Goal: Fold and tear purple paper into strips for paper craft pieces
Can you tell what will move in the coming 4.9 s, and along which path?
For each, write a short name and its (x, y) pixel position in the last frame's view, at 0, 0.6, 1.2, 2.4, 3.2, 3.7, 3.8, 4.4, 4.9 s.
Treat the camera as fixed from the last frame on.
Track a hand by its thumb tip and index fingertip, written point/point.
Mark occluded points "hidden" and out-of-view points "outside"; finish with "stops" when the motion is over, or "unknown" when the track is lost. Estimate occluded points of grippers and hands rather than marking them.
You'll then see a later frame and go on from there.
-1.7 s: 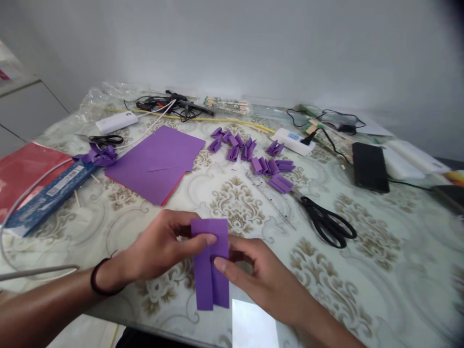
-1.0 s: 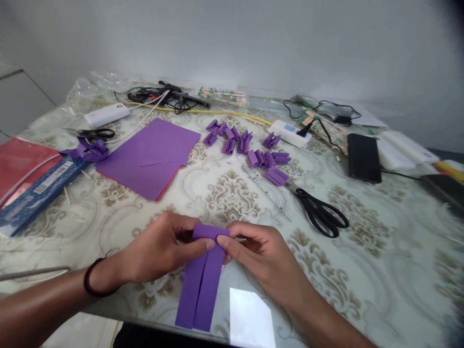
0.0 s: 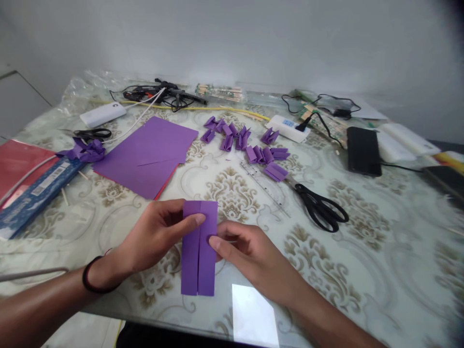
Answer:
creased purple paper rectangle: (199, 246) (213, 236) (211, 233) (208, 243) (206, 261) (208, 260) (207, 262) (204, 270) (206, 254)
left hand: (206, 217)/(200, 230) (213, 229)/(216, 242) (217, 231)/(222, 227) (202, 226)/(195, 243) (209, 235)/(203, 255) (212, 235)/(205, 250) (211, 235)/(206, 248) (207, 235)/(201, 252) (204, 217)/(195, 234)
right hand: (205, 239)/(210, 251) (217, 233)/(220, 225) (214, 237)/(218, 219) (214, 241)/(217, 232) (213, 236)/(228, 256) (211, 239)/(223, 255) (211, 239)/(222, 255) (212, 235)/(219, 249) (206, 239)/(219, 263)

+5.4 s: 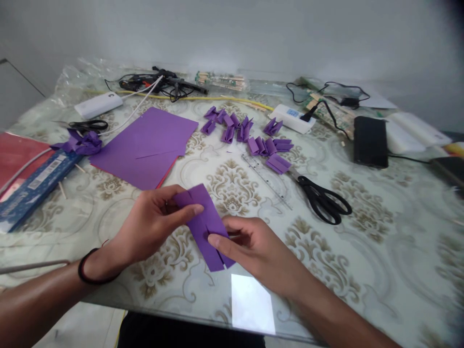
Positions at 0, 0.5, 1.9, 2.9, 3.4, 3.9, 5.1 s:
creased purple paper rectangle: (205, 227) (214, 219) (207, 219) (207, 256) (204, 259) (205, 262) (203, 240)
left hand: (203, 208)/(190, 219) (203, 212)/(200, 203) (199, 209)/(195, 195) (218, 242)/(214, 243) (217, 242)/(211, 252) (219, 244)/(220, 249) (209, 222)/(199, 234)
right hand: (203, 241)/(217, 252) (231, 213)/(232, 212) (229, 214)/(226, 224) (211, 237)/(227, 247) (213, 228)/(227, 244) (220, 216)/(230, 244) (211, 225)/(222, 244)

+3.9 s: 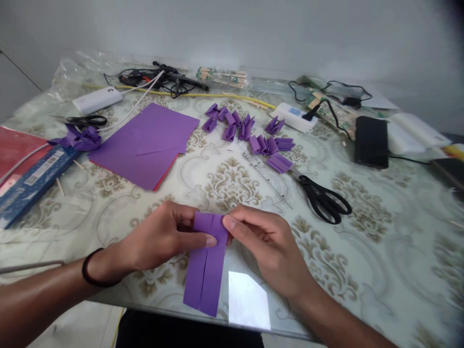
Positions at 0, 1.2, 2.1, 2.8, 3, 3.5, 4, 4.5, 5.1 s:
creased purple paper rectangle: (206, 261) (204, 238) (207, 227) (204, 213) (203, 213) (200, 209) (196, 203) (190, 196) (187, 189)
left hand: (220, 242)/(222, 247) (210, 220)/(200, 232) (214, 219)/(206, 223) (211, 218)/(207, 219) (213, 220)/(211, 219) (210, 215)/(194, 221) (210, 209)/(192, 216) (202, 204)/(194, 203) (199, 195)/(194, 190)
right hand: (222, 215)/(231, 243) (212, 223)/(223, 242) (213, 222)/(224, 242) (213, 223)/(217, 241) (212, 223)/(221, 240) (211, 226)/(226, 245) (211, 225)/(234, 249) (212, 227)/(227, 245) (221, 229)/(229, 241)

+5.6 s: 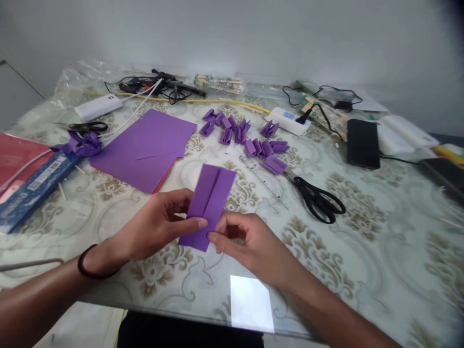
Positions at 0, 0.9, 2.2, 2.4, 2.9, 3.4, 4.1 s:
creased purple paper rectangle: (208, 207) (223, 203) (203, 219) (204, 212) (202, 229) (198, 235) (203, 231)
left hand: (209, 224)/(204, 221) (213, 238)/(214, 244) (200, 239)/(192, 261) (205, 233)/(197, 255) (209, 242)/(199, 261) (201, 243)/(186, 269) (217, 236)/(208, 254)
right hand: (205, 238)/(218, 246) (209, 238)/(213, 242) (246, 199)/(254, 206) (238, 209)/(240, 208) (205, 245)/(209, 246) (217, 237)/(218, 237) (217, 219)/(221, 229)

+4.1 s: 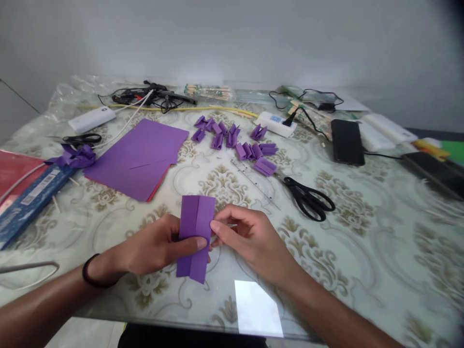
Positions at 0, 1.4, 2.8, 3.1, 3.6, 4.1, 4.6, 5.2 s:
creased purple paper rectangle: (196, 237) (206, 244) (200, 211) (200, 210) (203, 209) (195, 208) (181, 240) (196, 221)
left hand: (209, 241)/(202, 259) (197, 219)/(183, 235) (184, 198)/(185, 191) (185, 204)/(185, 195) (185, 209)/(188, 197) (182, 201)/(184, 190) (189, 208)/(183, 197) (195, 216)/(194, 229)
right hand: (208, 224)/(212, 233) (203, 229)/(213, 240) (219, 217)/(216, 199) (219, 221)/(215, 203) unknown

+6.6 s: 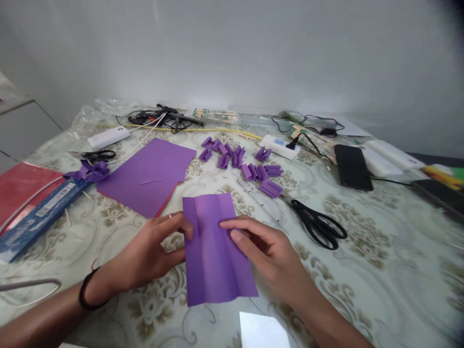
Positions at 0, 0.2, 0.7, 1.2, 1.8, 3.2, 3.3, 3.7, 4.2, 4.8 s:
creased purple paper rectangle: (216, 248) (217, 244) (213, 247) (212, 243) (213, 230) (211, 250) (211, 251) (210, 256) (212, 262) (214, 261)
left hand: (185, 241)/(187, 243) (189, 246)/(203, 234) (184, 242)/(195, 231) (191, 249)/(187, 240) (199, 252)/(195, 257) (198, 242)/(206, 235) (197, 244)/(205, 236) (200, 247)/(215, 230) (200, 253)/(222, 234) (205, 257)/(222, 229)
right hand: (229, 229)/(217, 228) (232, 230)/(216, 224) (227, 248)/(219, 231) (223, 251)/(224, 245) (224, 254)/(226, 263) (217, 243)/(213, 249) (217, 242)/(215, 250) (215, 244)/(216, 255) (220, 241)/(224, 257) (223, 238)/(229, 257)

